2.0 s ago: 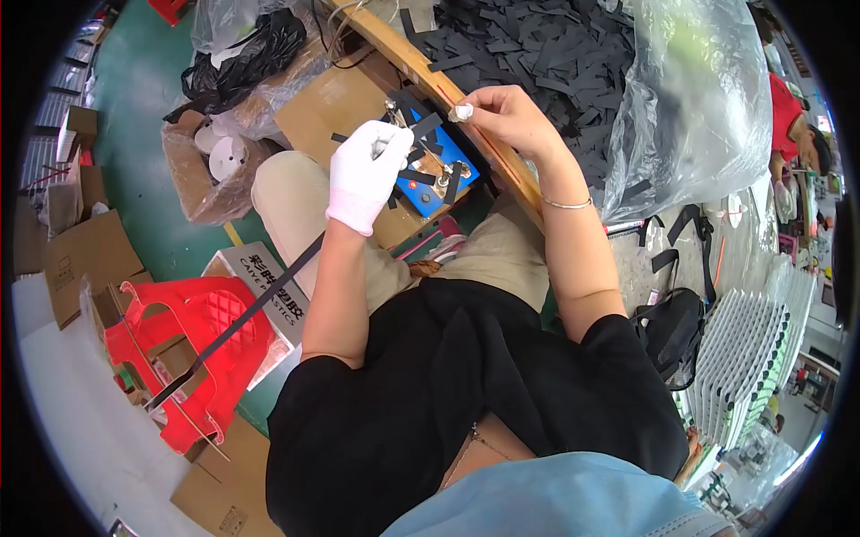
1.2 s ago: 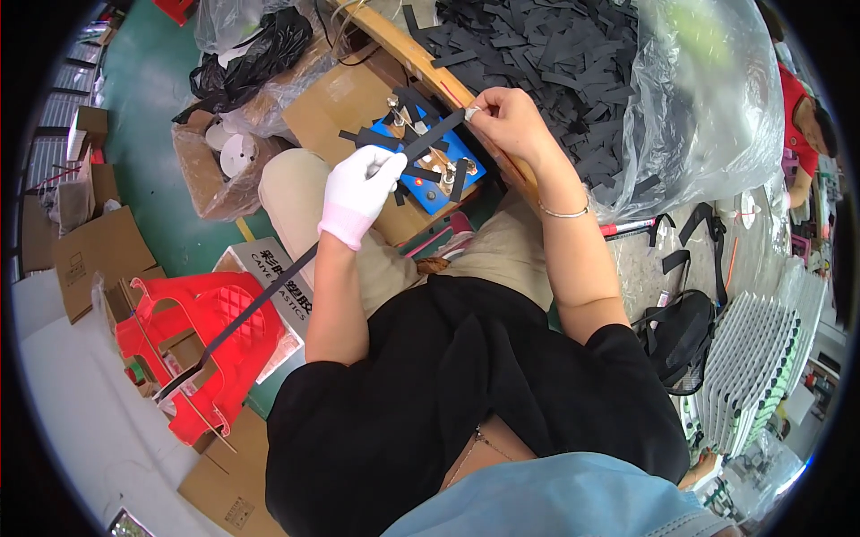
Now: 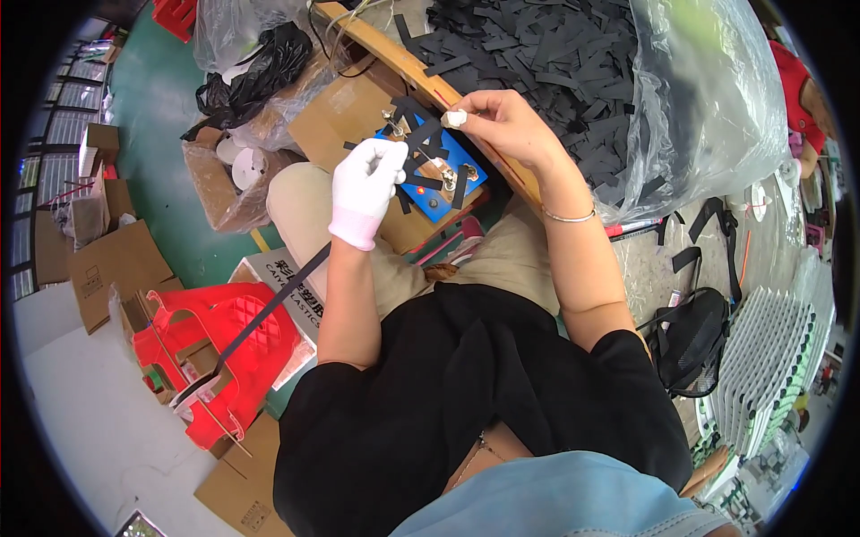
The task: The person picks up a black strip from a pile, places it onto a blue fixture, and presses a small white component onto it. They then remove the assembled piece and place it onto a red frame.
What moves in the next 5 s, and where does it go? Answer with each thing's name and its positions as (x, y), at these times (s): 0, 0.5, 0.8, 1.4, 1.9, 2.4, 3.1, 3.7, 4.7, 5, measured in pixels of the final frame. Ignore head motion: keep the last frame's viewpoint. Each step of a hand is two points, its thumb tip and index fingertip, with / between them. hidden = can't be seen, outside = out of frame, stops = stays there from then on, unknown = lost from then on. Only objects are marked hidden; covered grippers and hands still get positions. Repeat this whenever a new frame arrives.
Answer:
long black webbing strap: (296, 281) (292, 286) (294, 286) (294, 285) (291, 304) (306, 322) (324, 340) (306, 340) (296, 347) (292, 360)
left hand: (404, 150)/(403, 156) (392, 163)/(394, 169) unknown
right hand: (451, 118)/(454, 122) (472, 117)/(479, 118) (472, 120)/(479, 118) (452, 119)/(455, 121) (512, 65)/(508, 58) (478, 148)/(443, 99) (530, 47)/(532, 48) (508, 48)/(507, 56) (482, 78)/(486, 77) (477, 83)/(480, 78)

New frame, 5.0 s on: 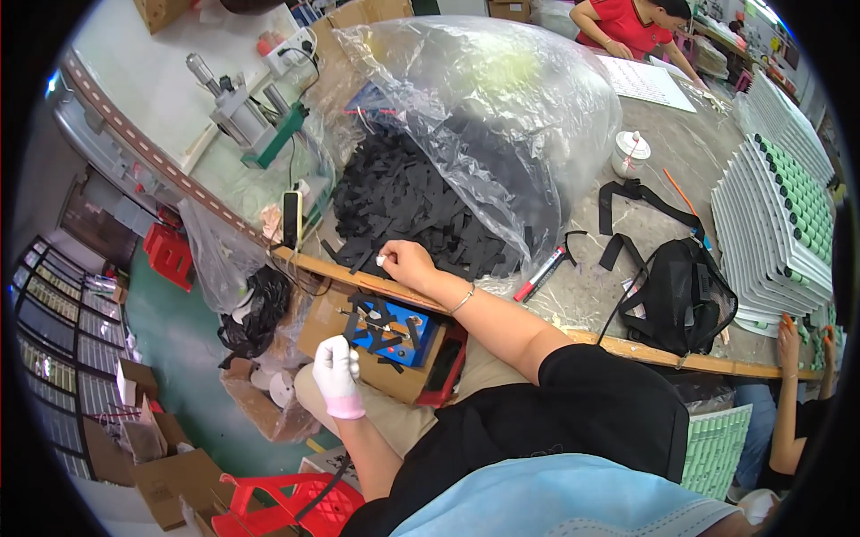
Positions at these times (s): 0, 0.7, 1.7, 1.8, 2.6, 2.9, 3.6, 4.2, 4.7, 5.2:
long black webbing strap: (333, 479) (334, 480) (333, 433) (332, 432) (329, 443) (333, 443) (324, 426) (326, 440) stops
left hand: (340, 341)/(343, 343) (341, 349)/(344, 350) (357, 322)/(359, 323) (358, 321)/(361, 321) (361, 337)/(364, 342) (365, 337)/(367, 342) (364, 321)/(367, 323) (362, 335)/(365, 340) (361, 318)/(364, 321) (368, 335)/(371, 340)
right hand: (384, 262)/(386, 258) (386, 260)/(386, 257) (371, 297)/(373, 297) (372, 296)/(375, 297) (393, 285)/(398, 284) (392, 287)/(397, 284) (381, 291)/(383, 290) (389, 288)/(394, 282) (378, 303)/(378, 302) (391, 288)/(397, 286)

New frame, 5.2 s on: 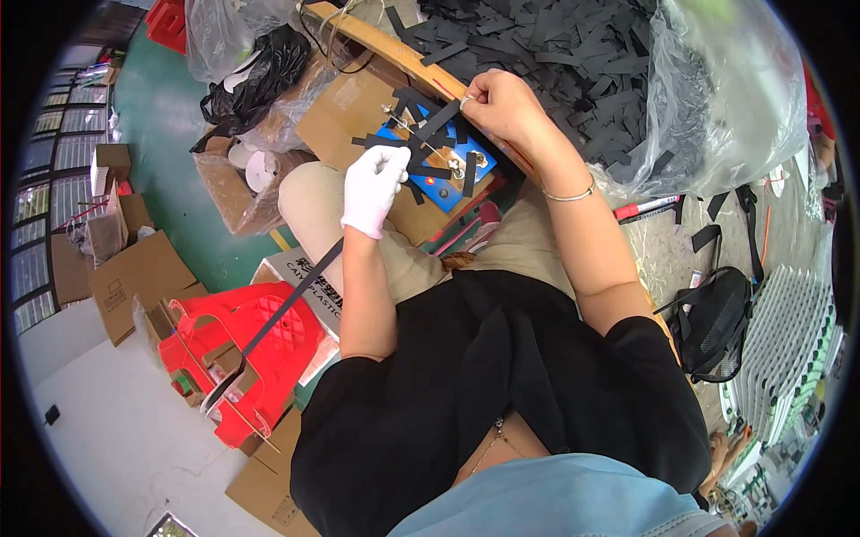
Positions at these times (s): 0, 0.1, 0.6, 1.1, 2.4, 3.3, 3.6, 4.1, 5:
left hand: (407, 153)/(406, 159) (405, 154)/(405, 158) (410, 131)/(411, 134) (401, 156)/(401, 163) (411, 132)/(411, 135) (402, 153)/(403, 164) (400, 145)/(402, 152) (411, 147)/(412, 153) (397, 145)/(400, 149)
right hand: (468, 106)/(474, 106) (468, 109)/(474, 107) (442, 113)/(442, 113) (470, 105)/(475, 100) (444, 106)/(447, 103) (469, 104)/(475, 103) (456, 106)/(459, 92) (453, 112)/(457, 108) (444, 108)/(446, 100)

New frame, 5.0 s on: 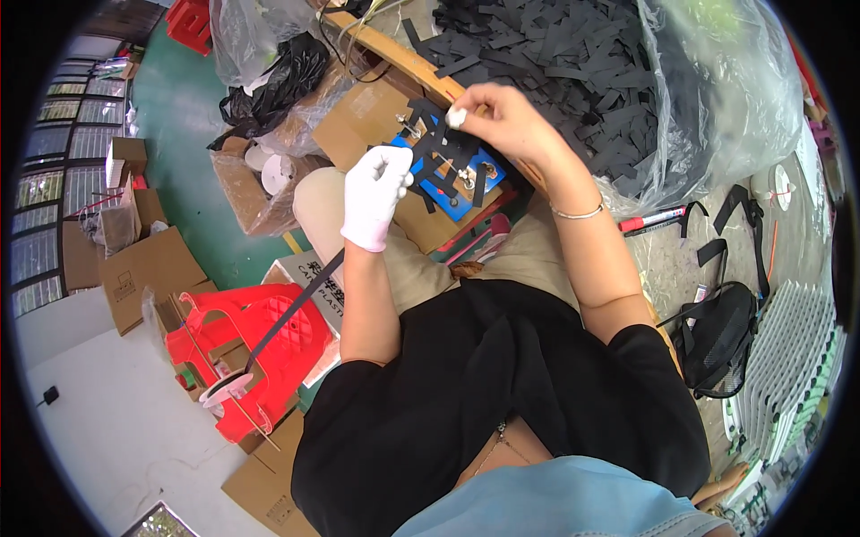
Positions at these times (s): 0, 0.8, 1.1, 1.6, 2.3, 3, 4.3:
long black webbing strap: (310, 289) (314, 291) (313, 296) (314, 286) (315, 293) (312, 299) (407, 146)
short black webbing piece: hidden hidden hidden hidden (449, 129) (474, 124) hidden
left hand: (407, 156)/(410, 160) (408, 165)/(409, 173) (402, 165)/(404, 172) (418, 150)/(419, 153) (410, 166)/(410, 170) (405, 150)/(407, 152) (390, 149)/(391, 157)
right hand: (453, 121)/(456, 113) (478, 119)/(484, 114) (474, 120)/(481, 113) (454, 130)/(456, 128) (477, 117)/(481, 114) (472, 96)/(460, 90) (506, 67)/(512, 56)

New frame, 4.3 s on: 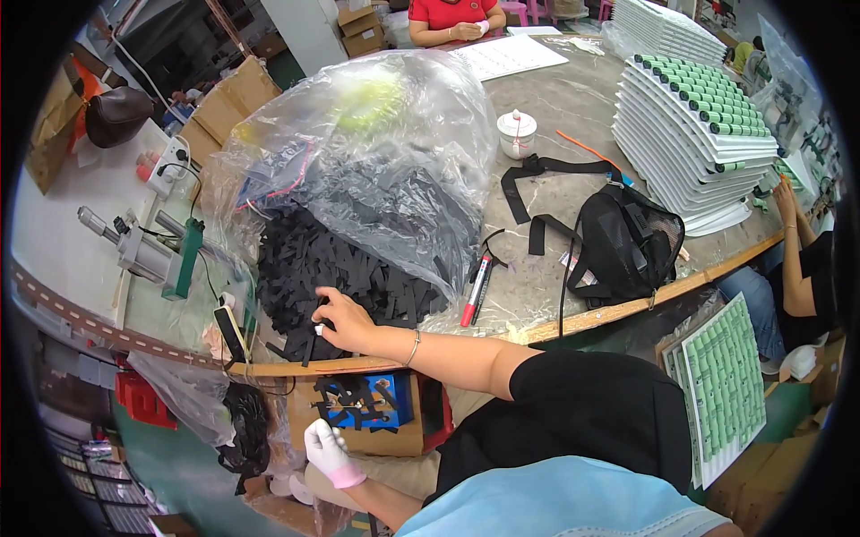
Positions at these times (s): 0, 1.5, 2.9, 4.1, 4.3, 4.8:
long black webbing strap: (327, 413) (322, 417) outside outside outside outside
left hand: (319, 422)/(326, 426) (315, 429)/(322, 432) (339, 445)/(345, 445) (352, 458)/(355, 457) (358, 454)/(360, 453) (343, 429)/(345, 429)

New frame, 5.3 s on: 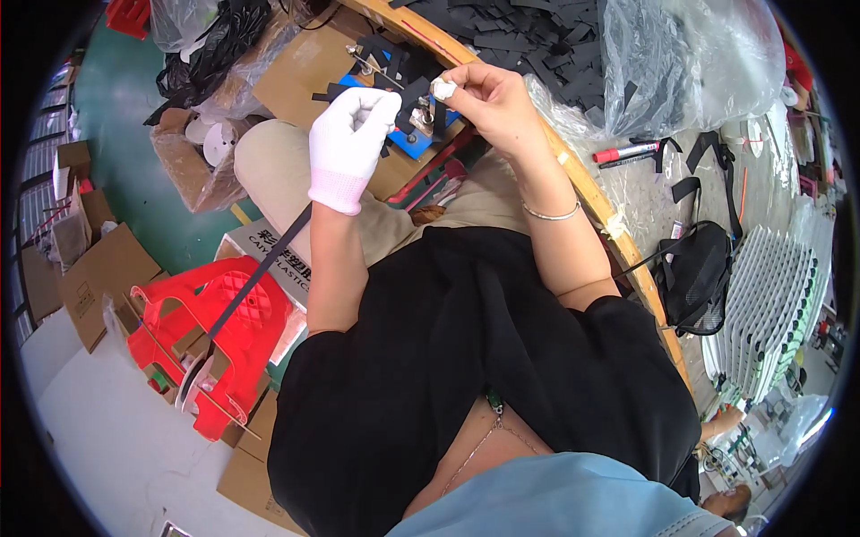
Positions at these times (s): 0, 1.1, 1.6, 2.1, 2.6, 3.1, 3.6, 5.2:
long black webbing strap: (275, 254) (270, 248) (276, 239) (269, 241) (268, 237) (271, 243) (270, 247) hidden
left hand: (395, 101)/(392, 103) (365, 98)/(365, 105) (392, 74)/(391, 82) (366, 98)/(367, 109) (371, 86)/(372, 92) (372, 95)/(372, 106) (361, 101)/(360, 110) unknown
right hand: (440, 94)/(439, 87) (439, 46)/(448, 39) (425, 56)/(428, 54) (440, 47)/(449, 43) (428, 48)/(436, 35) (440, 45)/(447, 42) (440, 49)/(448, 42) (456, 63)/(423, 72)

